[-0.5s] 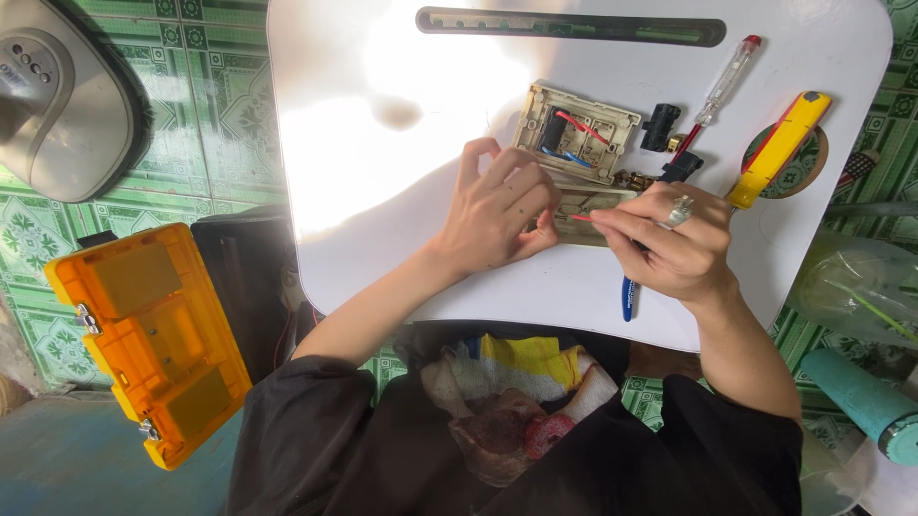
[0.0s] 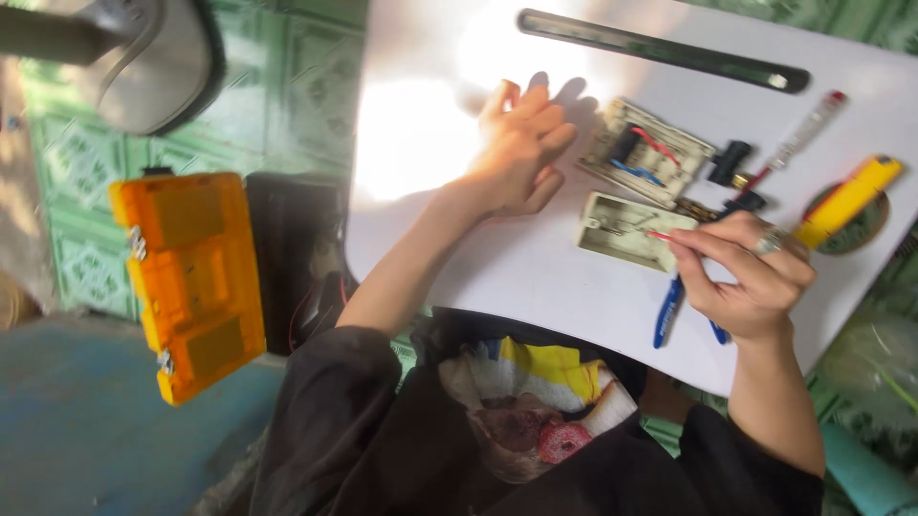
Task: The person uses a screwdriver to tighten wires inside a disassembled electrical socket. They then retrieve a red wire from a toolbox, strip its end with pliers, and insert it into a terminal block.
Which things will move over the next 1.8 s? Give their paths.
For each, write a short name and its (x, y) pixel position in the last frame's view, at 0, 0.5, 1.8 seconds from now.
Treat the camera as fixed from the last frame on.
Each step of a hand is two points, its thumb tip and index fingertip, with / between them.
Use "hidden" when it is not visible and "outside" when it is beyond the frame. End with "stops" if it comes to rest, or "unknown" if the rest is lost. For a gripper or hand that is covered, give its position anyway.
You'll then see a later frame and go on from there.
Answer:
short red wire: (658, 236) (639, 247) (643, 236)
left hand: (547, 168)/(556, 146) (581, 231)/(565, 220) (642, 227)/(627, 221)
right hand: (679, 230)/(678, 229) (652, 244)/(650, 240) (661, 232)/(659, 234)

